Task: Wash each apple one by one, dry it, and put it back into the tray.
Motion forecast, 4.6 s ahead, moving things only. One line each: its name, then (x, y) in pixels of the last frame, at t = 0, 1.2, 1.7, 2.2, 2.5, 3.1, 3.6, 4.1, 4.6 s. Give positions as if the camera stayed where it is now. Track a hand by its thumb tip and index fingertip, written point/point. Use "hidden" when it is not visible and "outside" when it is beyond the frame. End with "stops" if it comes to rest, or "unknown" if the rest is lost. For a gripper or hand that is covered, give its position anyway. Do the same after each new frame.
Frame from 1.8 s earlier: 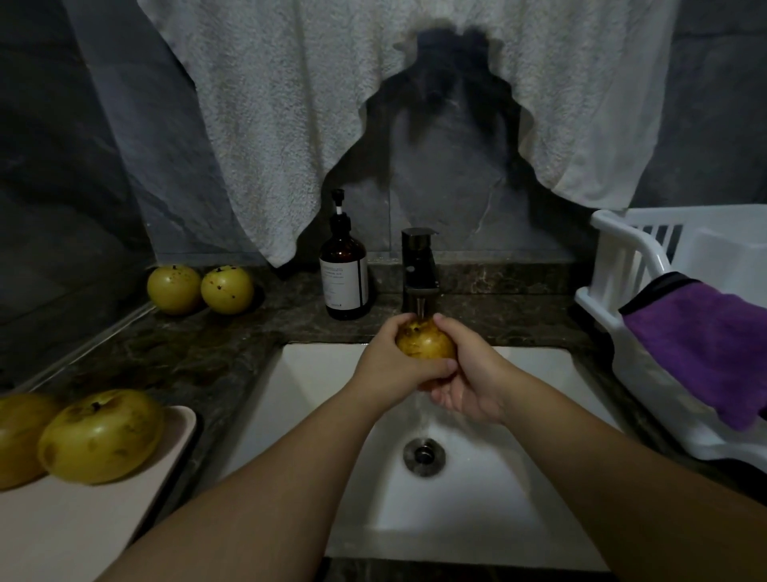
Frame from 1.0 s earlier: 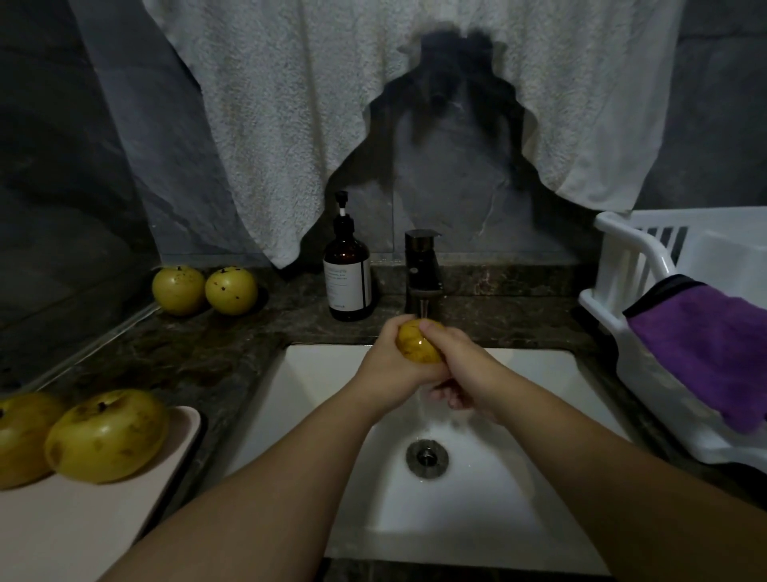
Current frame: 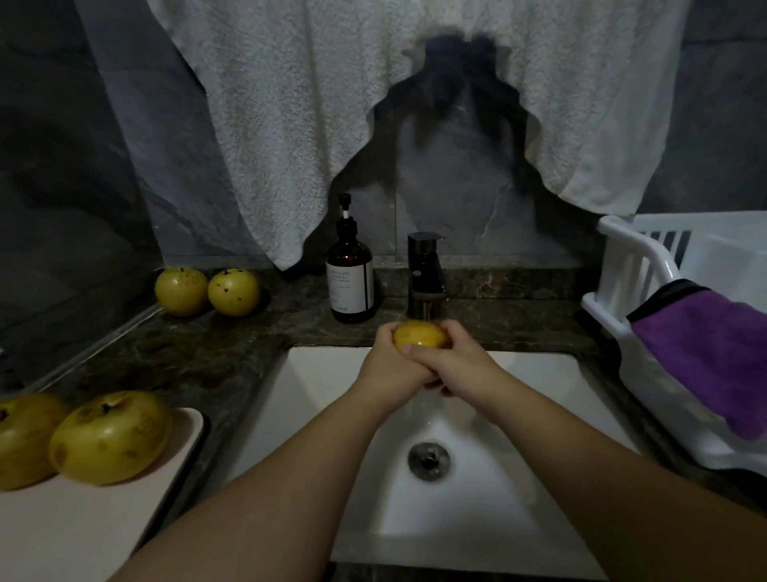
left hand: (448, 365)/(410, 324) (445, 359)/(408, 320) (446, 361)/(413, 324) (449, 340)/(413, 317) (431, 329)/(418, 328) (418, 314)/(427, 329) (405, 322)/(427, 337) (420, 312)/(439, 342) (403, 307)/(419, 328)
right hand: (405, 338)/(423, 327) (408, 327)/(421, 336) (403, 343)/(426, 315) (430, 323)/(429, 320) (434, 324)/(425, 327) (437, 330)/(429, 311) (409, 355)/(416, 317) (408, 384)/(426, 313) (415, 316)/(423, 307)

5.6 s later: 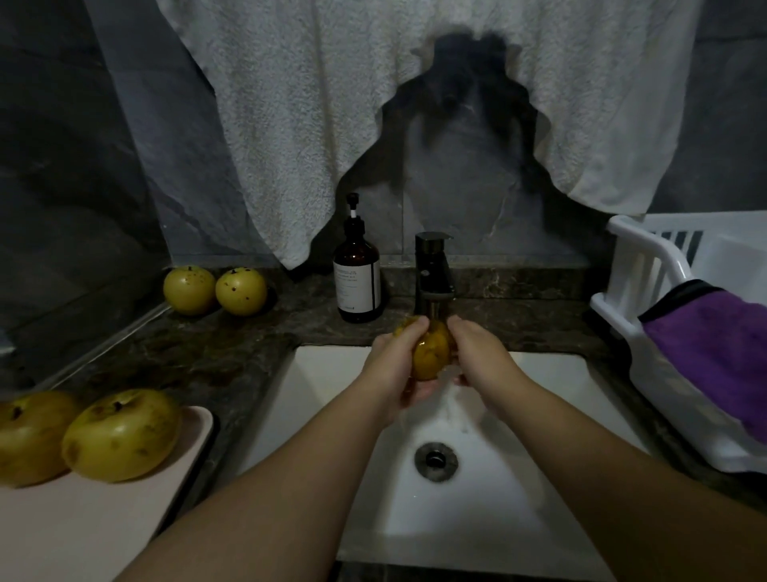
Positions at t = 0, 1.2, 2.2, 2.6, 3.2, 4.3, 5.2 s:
yellow apple with brown blotches: (425, 348) (380, 335) (377, 333) (375, 332) (384, 333) (479, 346) (491, 349)
left hand: (432, 317)/(425, 333) (393, 316)/(363, 317) (387, 312)/(361, 319) (381, 311)/(358, 320) (383, 309)/(366, 323) (437, 321)/(452, 345) (468, 322)/(467, 337)
right hand: (448, 314)/(437, 325) (404, 297)/(403, 317) (413, 301)/(409, 325) (395, 302)/(394, 336) (433, 345)/(425, 335) (491, 308)/(492, 323) (502, 311)/(500, 330)

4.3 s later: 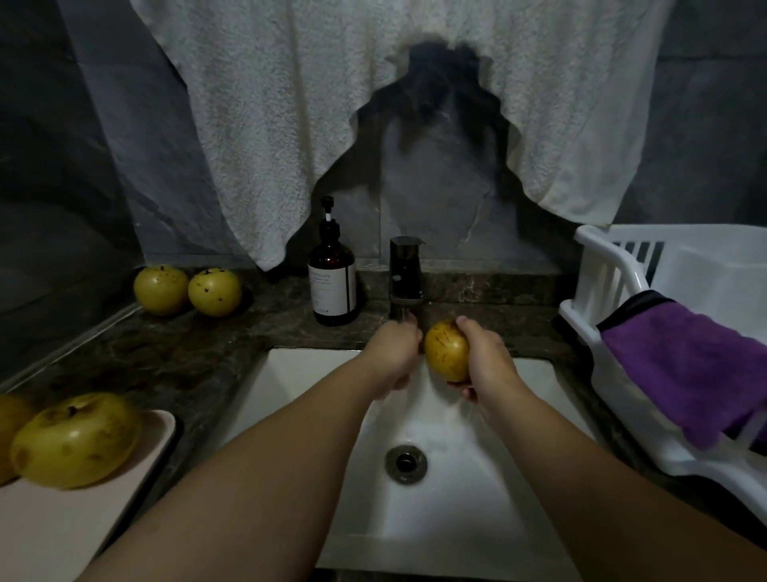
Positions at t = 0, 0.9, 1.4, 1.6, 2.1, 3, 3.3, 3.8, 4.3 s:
yellow apple with brown blotches: (449, 350) (461, 354) (440, 351) (428, 351) (412, 360) (404, 358) stops
left hand: (409, 325)/(423, 350) (439, 327)/(438, 342) (413, 339)/(405, 329) (409, 323)/(419, 357) (392, 316)/(401, 342) (402, 319)/(403, 337) (403, 319)/(404, 332) (392, 316)/(399, 329) (386, 319)/(416, 373)
right hand: (460, 314)/(462, 328) (472, 317)/(472, 335) (453, 320)/(447, 344) (436, 326)/(418, 354) (410, 330)/(409, 337) (408, 318)/(401, 338) (409, 318)/(399, 343) (405, 319)/(398, 333) (391, 328)/(403, 318)

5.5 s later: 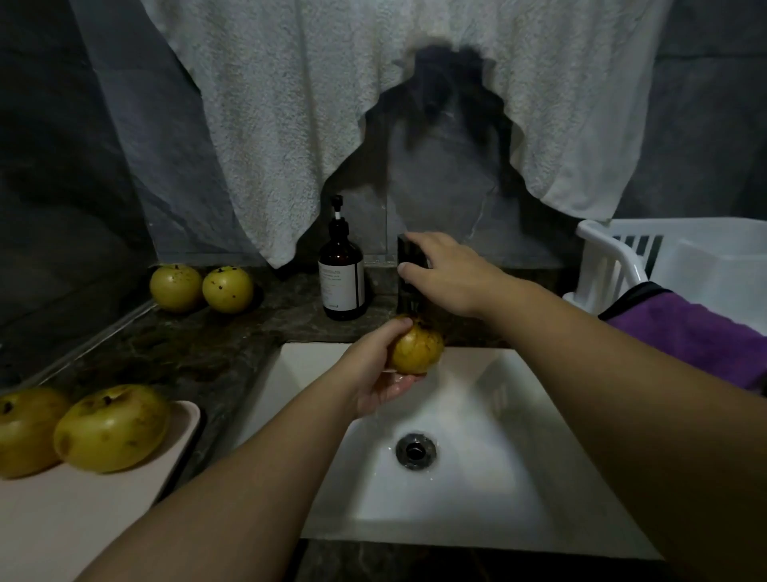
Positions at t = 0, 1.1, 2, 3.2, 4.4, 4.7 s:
yellow apple with brown blotches: (415, 348) (485, 367) (454, 390) (472, 289) (443, 344) (442, 352)
purple cloth with black trim: (686, 340) (686, 340) (686, 340) (506, 302) (471, 371) (467, 370)
left hand: (414, 320)/(411, 339) (394, 379)/(394, 374) (460, 435)/(458, 345) (513, 328)/(463, 251) (480, 390)/(444, 308) (480, 392)/(451, 320)
right hand: (399, 262)/(406, 227) (458, 384)/(474, 327) (527, 412)/(504, 393) (514, 197)/(516, 232) (470, 302)/(439, 309) (466, 307)/(438, 304)

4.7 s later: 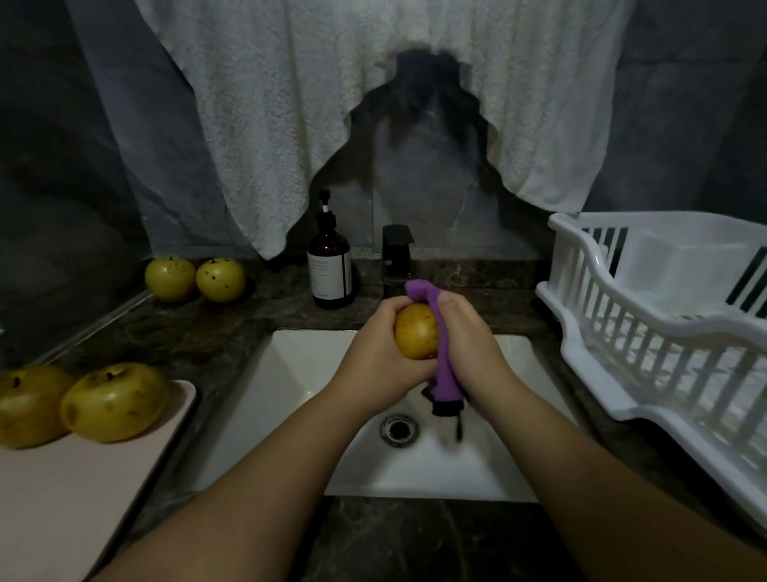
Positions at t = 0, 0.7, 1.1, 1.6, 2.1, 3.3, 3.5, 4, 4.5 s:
yellow apple with brown blotches: (418, 331) (410, 339) (408, 336) (415, 338) (388, 328) (427, 341) (420, 347) (415, 335) (422, 346)
purple cloth with black trim: (443, 350) (429, 358) (428, 355) (440, 351) (409, 350) (449, 347) (435, 345) stops
left hand: (452, 367)/(427, 303) (442, 361)/(407, 319) (443, 357)/(406, 314) (403, 310)/(433, 329) (368, 296)/(415, 313) (432, 330)/(438, 343) (427, 316)/(444, 327) (414, 308)/(437, 321) (427, 314)/(447, 322)
right hand: (441, 291)/(416, 289) (418, 305)/(403, 302) (414, 304)/(403, 291) (445, 296)/(423, 297) (404, 317)/(405, 289) (449, 293)/(424, 289) (432, 290)/(410, 289) (447, 285)/(420, 295) (443, 284)/(412, 294)

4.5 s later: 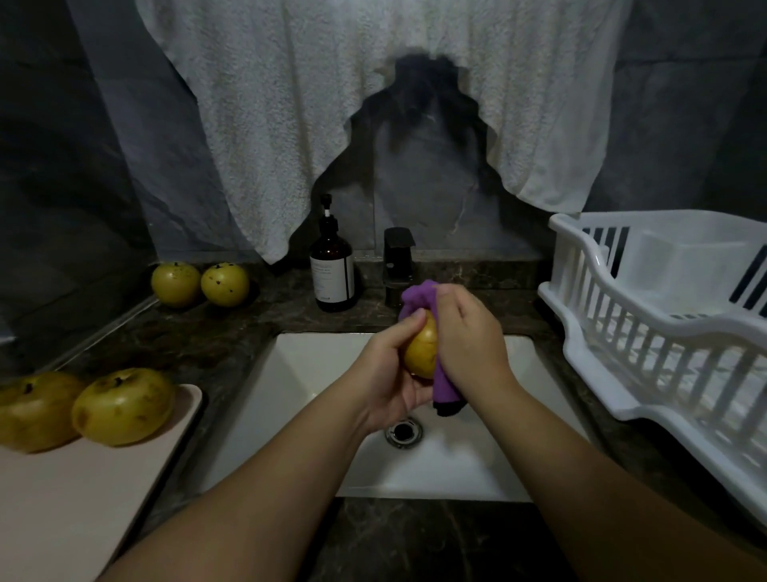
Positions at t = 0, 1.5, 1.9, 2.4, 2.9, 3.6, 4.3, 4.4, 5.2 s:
yellow apple with brown blotches: (424, 348) (576, 241) (551, 297) (529, 298) (358, 335) outside outside outside outside
purple cloth with black trim: (439, 348) (667, 195) (663, 290) (637, 322) (637, 322) hidden hidden hidden hidden
left hand: (429, 317)/(450, 324) (567, 192)/(588, 233) (542, 250)/(555, 291) (504, 250)/(544, 293) (262, 307)/(311, 353) outside outside outside outside
right hand: (445, 287)/(414, 296) (682, 125)/(649, 148) (629, 237)/(624, 263) (569, 296)/(544, 233) (344, 313)/(367, 306) outside outside outside (45, 358)/(61, 292)

